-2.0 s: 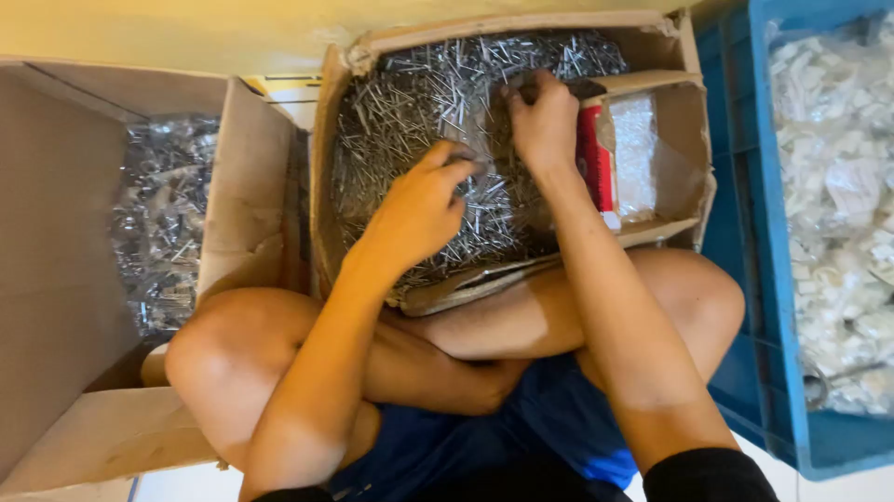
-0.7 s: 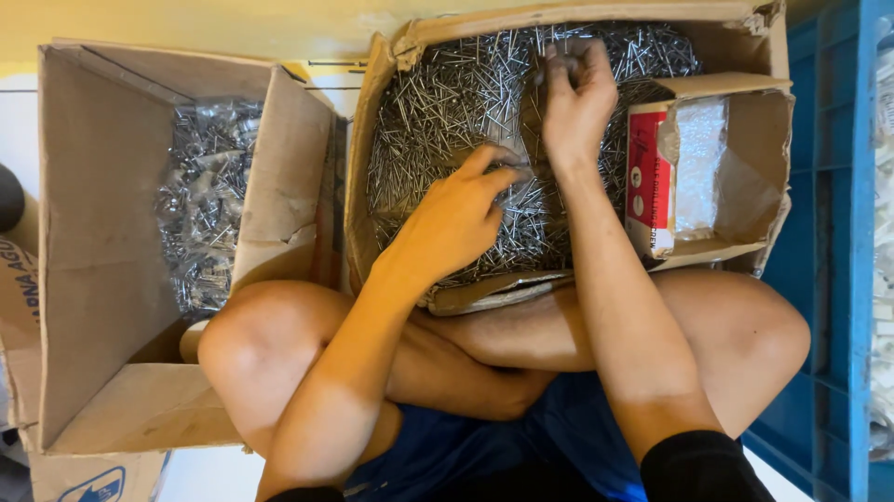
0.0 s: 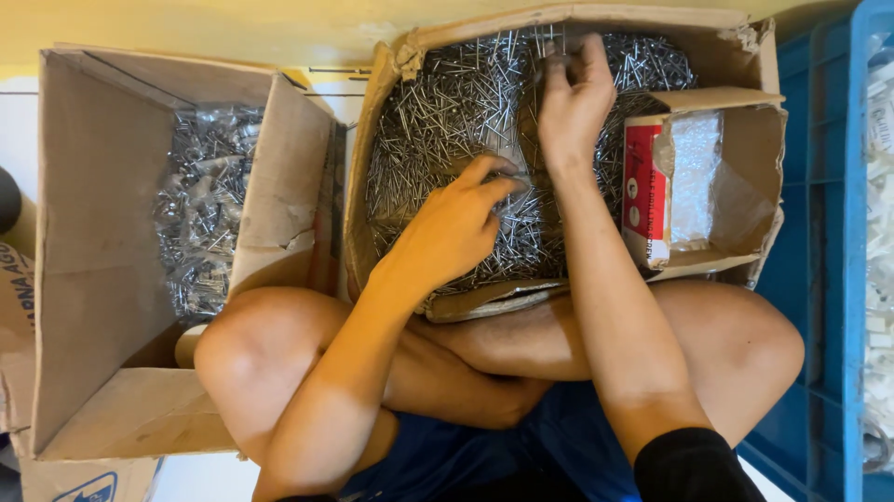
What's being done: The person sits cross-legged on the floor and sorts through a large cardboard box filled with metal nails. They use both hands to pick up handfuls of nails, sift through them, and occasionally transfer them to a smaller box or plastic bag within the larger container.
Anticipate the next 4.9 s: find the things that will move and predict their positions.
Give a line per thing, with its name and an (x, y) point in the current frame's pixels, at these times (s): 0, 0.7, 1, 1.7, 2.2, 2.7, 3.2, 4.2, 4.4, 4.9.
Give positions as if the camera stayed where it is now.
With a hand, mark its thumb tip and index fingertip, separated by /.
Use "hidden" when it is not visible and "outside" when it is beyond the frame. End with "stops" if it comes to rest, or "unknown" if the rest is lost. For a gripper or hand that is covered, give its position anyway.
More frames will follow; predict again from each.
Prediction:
small bunch of metal nails: (562, 56) (559, 60) (577, 97) (547, 167) (545, 159) (546, 179) (542, 175) hidden hidden hidden
left hand: (487, 215)/(523, 187) (486, 218)/(520, 189) (483, 218)/(519, 189) (503, 202)/(533, 182) (503, 196)/(527, 172) (502, 195)/(530, 178) (503, 203)/(528, 180) (506, 201)/(529, 171) (502, 202)/(527, 172) (495, 196)/(525, 166)
right hand: (555, 60)/(553, 48) (547, 54)/(552, 54) (573, 89)/(560, 97) (554, 185)/(561, 169) (544, 167)/(544, 153) (559, 204)/(559, 180) (551, 201)/(546, 181) (556, 218)/(559, 199) (549, 235)/(546, 213) (567, 144)/(569, 141)

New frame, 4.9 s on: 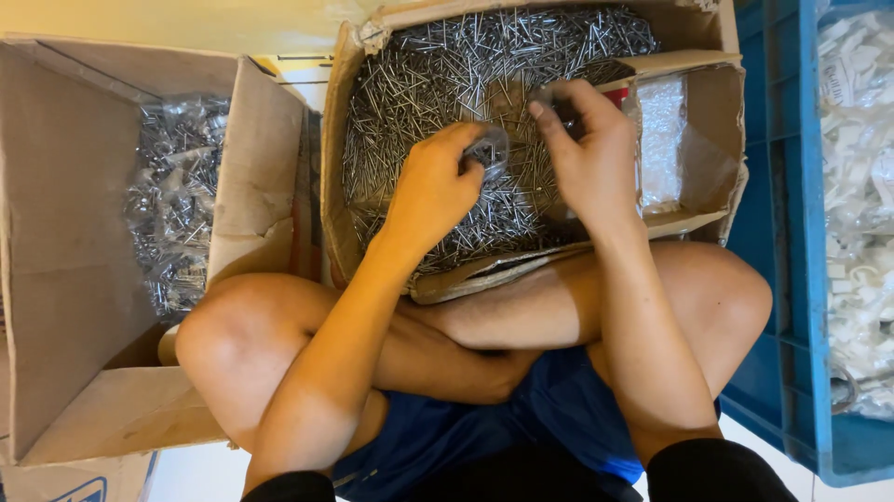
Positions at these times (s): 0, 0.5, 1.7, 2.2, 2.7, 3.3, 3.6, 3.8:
right hand: (535, 107)/(538, 105) (505, 141)/(502, 124) (542, 101)/(540, 90) (518, 121)/(507, 109) (512, 173)/(518, 135) (501, 128)/(501, 102) (536, 127)/(539, 101) (511, 151)/(552, 109)

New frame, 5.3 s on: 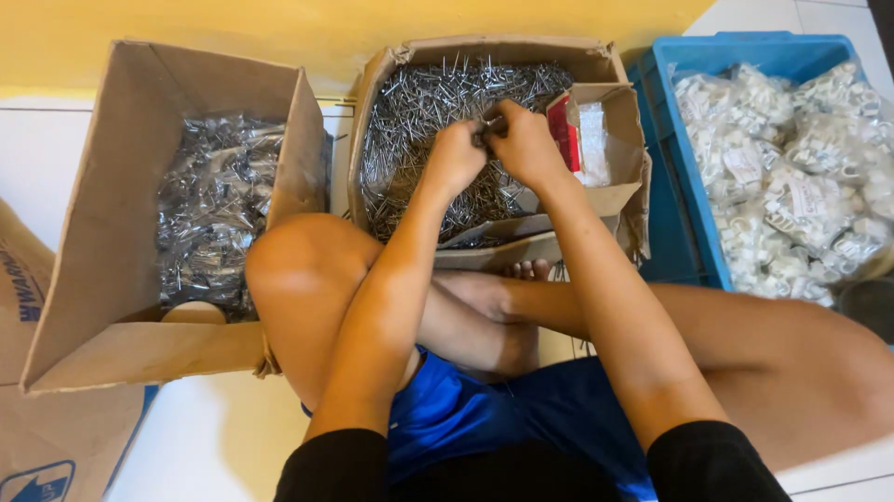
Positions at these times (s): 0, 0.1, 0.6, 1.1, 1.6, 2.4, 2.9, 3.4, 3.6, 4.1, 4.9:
small clear plastic bag: (482, 135) (490, 122) (477, 135) (483, 138) (506, 121) (485, 126) (483, 126) (473, 124) stops
left hand: (483, 160)/(490, 142) (483, 141)/(497, 142) (485, 149)/(488, 142) (474, 138)/(487, 132) (496, 125)/(512, 119) (480, 138)/(498, 118) (473, 134)/(487, 108) (470, 135)/(470, 95) (469, 137)/(467, 94) (466, 142)/(467, 93) (463, 143)/(474, 120)
right hand: (488, 137)/(485, 122) (501, 127)/(487, 112) (490, 98)/(485, 91) (542, 107)/(553, 102) (677, 130)/(663, 116) (518, 139)/(512, 137) (514, 167)/(500, 157) (501, 125)/(494, 121) (499, 140)/(491, 133) (490, 145)/(481, 138) (510, 232)/(509, 222)

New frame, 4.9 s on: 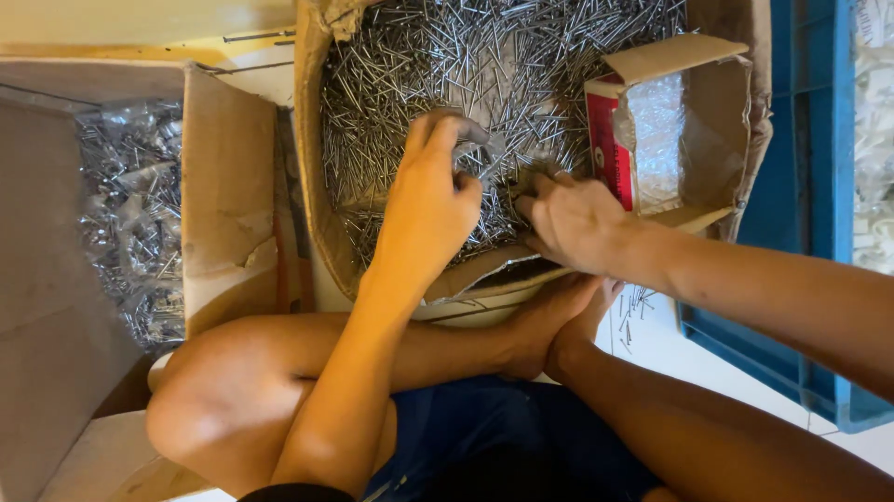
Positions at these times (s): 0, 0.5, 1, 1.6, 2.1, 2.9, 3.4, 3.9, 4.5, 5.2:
small clear plastic bag: (478, 155) (480, 161) (479, 159) (480, 157) (479, 165) (471, 160) (497, 171) stops
metal nail: hidden (510, 200) (510, 184) (529, 150) (511, 164) hidden hidden hidden hidden hidden
left hand: (464, 184)/(480, 141) (468, 191)/(485, 148) (469, 193)/(488, 141) (466, 191)/(477, 117) (475, 199)/(477, 110) (459, 190)/(472, 115) (476, 180)/(495, 178) (479, 185)/(508, 150) stops
right hand: (540, 247)/(540, 224) (516, 235)/(513, 220) (529, 210)/(525, 200) (557, 152)/(548, 144) (514, 173)/(508, 161) (499, 184)/(502, 167) (539, 148)/(530, 125) (574, 52)/(577, 2) (564, 84)/(589, 81) (585, 182)/(646, 39)

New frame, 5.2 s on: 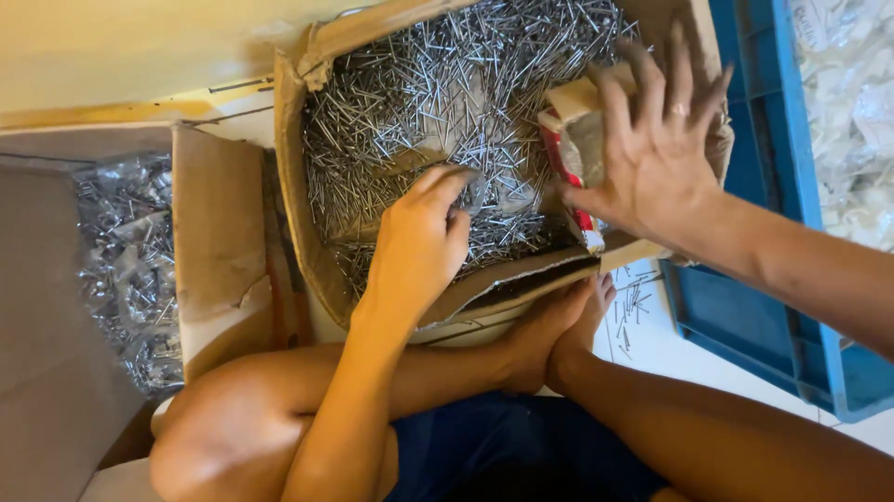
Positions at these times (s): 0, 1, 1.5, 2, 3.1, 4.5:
small clear plastic bag: (472, 192) (471, 193) (474, 187) (475, 196) (464, 177) (446, 179)
small red cardboard box of plastic bags: (624, 156) (647, 109) hidden hidden (614, 121) (614, 121)
left hand: (453, 210)/(478, 174) (455, 214)/(476, 175) (453, 213)/(481, 175) (456, 218)/(480, 180) (439, 189)/(467, 166) (440, 196)/(456, 160)
right hand: (557, 196)/(595, 61) (576, 142)/(600, 26) unknown

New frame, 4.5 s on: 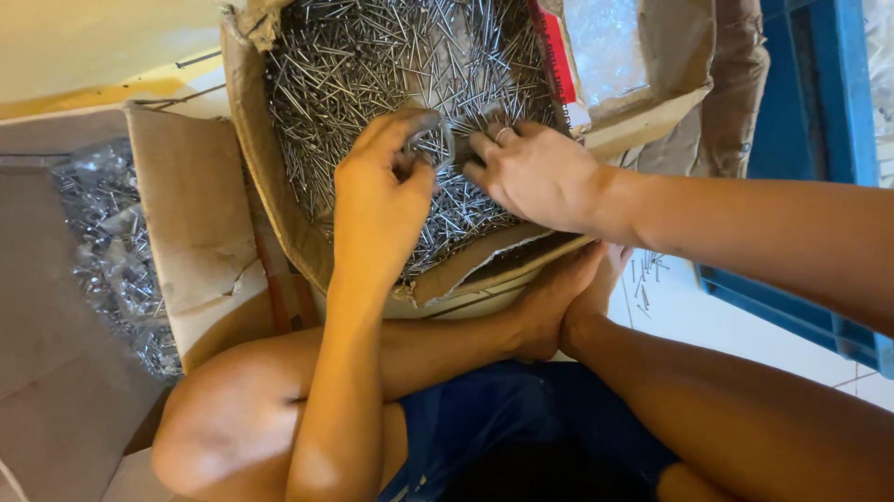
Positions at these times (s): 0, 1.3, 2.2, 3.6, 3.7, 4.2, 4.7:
metal nail: hidden hidden (449, 155) (433, 133) (434, 131) (430, 129) hidden
right hand: (512, 177)/(486, 171) (473, 201)/(467, 176) (471, 173)/(461, 151) (440, 155)/(438, 120) (442, 151)/(437, 118) (436, 145)/(430, 115) (491, 99)/(485, 88)

